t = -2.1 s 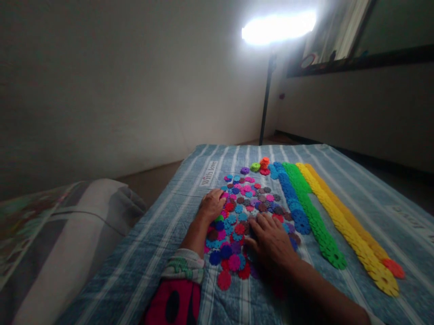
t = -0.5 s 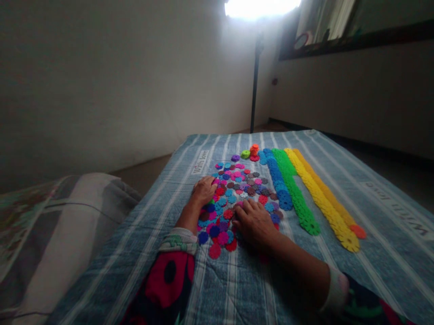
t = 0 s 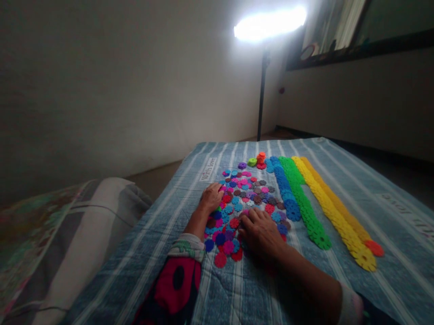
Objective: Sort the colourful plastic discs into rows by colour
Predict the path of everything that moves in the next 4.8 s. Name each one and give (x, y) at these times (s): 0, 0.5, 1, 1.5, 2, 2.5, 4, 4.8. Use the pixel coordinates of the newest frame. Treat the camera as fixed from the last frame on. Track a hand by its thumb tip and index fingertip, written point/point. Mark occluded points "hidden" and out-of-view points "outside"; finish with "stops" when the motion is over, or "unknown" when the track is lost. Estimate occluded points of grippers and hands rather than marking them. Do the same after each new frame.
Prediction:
left hand: (222, 191)/(224, 189) (220, 190)/(224, 189) (220, 191)/(224, 190) (220, 190)/(224, 190) (221, 191)/(225, 190) (221, 190)/(225, 190) (213, 186)/(217, 183) (216, 187)/(222, 186)
right hand: (240, 230)/(241, 221) (239, 229)/(237, 224) (247, 218)/(250, 213) (238, 233)/(237, 227) (254, 212)/(257, 202) (248, 220)/(247, 216) (224, 208)/(225, 209) (218, 205)/(217, 202)

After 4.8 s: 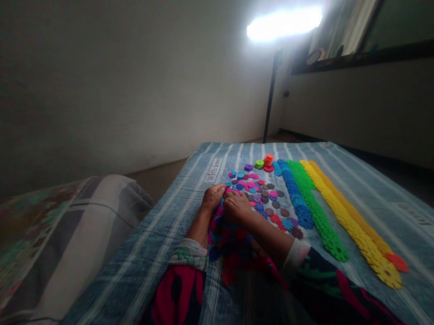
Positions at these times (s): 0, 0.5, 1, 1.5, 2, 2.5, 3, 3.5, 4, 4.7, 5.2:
blue plastic disc: hidden hidden hidden hidden (265, 198) (305, 215) (306, 220) (308, 227) stops
right hand: (225, 207)/(223, 204) (228, 205)/(227, 202) (232, 211)/(231, 208) (231, 211)/(228, 207) (268, 199)/(264, 205) (308, 212)/(304, 217) (269, 216)/(265, 212) (236, 221)/(239, 217) (239, 246)/(240, 240) (260, 250)/(263, 228) (266, 252)/(270, 230)

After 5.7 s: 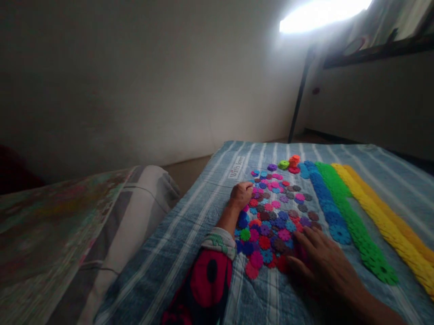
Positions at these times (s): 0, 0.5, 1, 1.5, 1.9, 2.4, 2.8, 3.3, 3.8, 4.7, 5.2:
green plastic disc: (245, 235) (245, 235) (245, 235) (245, 235) (245, 235) (245, 235) (245, 235) (245, 235) (248, 224) (250, 221) (250, 221)
left hand: (250, 188)/(256, 189) (251, 191)/(254, 192) (252, 192)/(255, 191) (252, 192)/(255, 193) (252, 191)/(255, 193) (253, 191)/(255, 192) (252, 189)/(255, 192) (252, 189)/(255, 190) (252, 189)/(255, 190) (254, 189)/(256, 192) (266, 193)/(266, 194)
right hand: (290, 255)/(292, 234) (284, 270)/(282, 239) (277, 243)/(277, 225) (253, 264)/(245, 240) (265, 239)/(261, 224) (270, 248)/(265, 231) (277, 242)/(271, 224) (254, 269)/(251, 246) (247, 246)/(247, 241) (290, 273)/(288, 244) (292, 254)/(290, 236)

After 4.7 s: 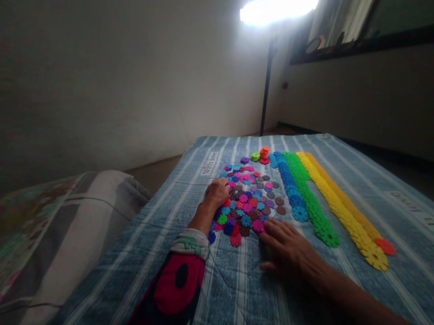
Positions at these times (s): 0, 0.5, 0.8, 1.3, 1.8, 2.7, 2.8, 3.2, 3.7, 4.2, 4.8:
left hand: (227, 186)/(230, 189) (238, 189)/(238, 190) (247, 204)/(246, 197) (245, 204)/(242, 200) (244, 200)/(244, 197) (244, 198)/(244, 198) (245, 198)/(245, 197) (244, 197)/(245, 197) (242, 194)/(243, 196) (251, 198)/(250, 197) (235, 190)/(234, 189)
right hand: (260, 262)/(258, 235) (261, 243)/(259, 227) (262, 242)/(259, 227) (263, 243)/(260, 230) (263, 228)/(264, 222) (258, 225)/(258, 219) (258, 226)/(258, 218) (261, 223)/(261, 216) (267, 220)/(266, 214) (261, 224)/(262, 219) (261, 227)/(262, 223)

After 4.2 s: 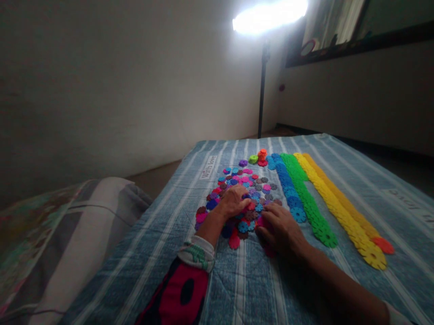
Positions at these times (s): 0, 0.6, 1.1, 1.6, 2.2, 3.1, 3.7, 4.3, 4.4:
left hand: (249, 200)/(249, 200) (234, 193)/(232, 192) (230, 193)/(231, 194) (229, 193)/(230, 194) (229, 192)/(231, 194) stops
right hand: (260, 226)/(260, 221) (259, 230)/(260, 225) (260, 232)/(261, 227) (260, 231)/(261, 229) (264, 227)/(262, 220) (271, 241)/(268, 237) (271, 238)/(271, 237) (271, 249)/(266, 242) (272, 252)/(266, 243)

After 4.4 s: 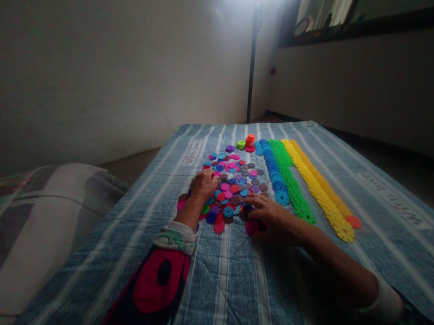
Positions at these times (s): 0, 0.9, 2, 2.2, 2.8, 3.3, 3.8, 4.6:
magenta plastic disc: (254, 225) (253, 228) (256, 200) (253, 197) (249, 195) (252, 195) (251, 196) (250, 192)
left hand: (216, 176)/(216, 180) (216, 176)/(216, 180) (250, 187)/(251, 191) (254, 192)/(257, 196) (253, 191)/(255, 190) (255, 193)/(258, 192) (256, 194)/(257, 187) (253, 200)/(258, 191)
right hand: (254, 235)/(249, 227) (253, 234)/(250, 230) (256, 203)/(252, 196) (255, 201)/(250, 191) (249, 200)/(248, 189) (248, 200)/(251, 198) (250, 200)/(250, 196) (251, 207)/(247, 200)

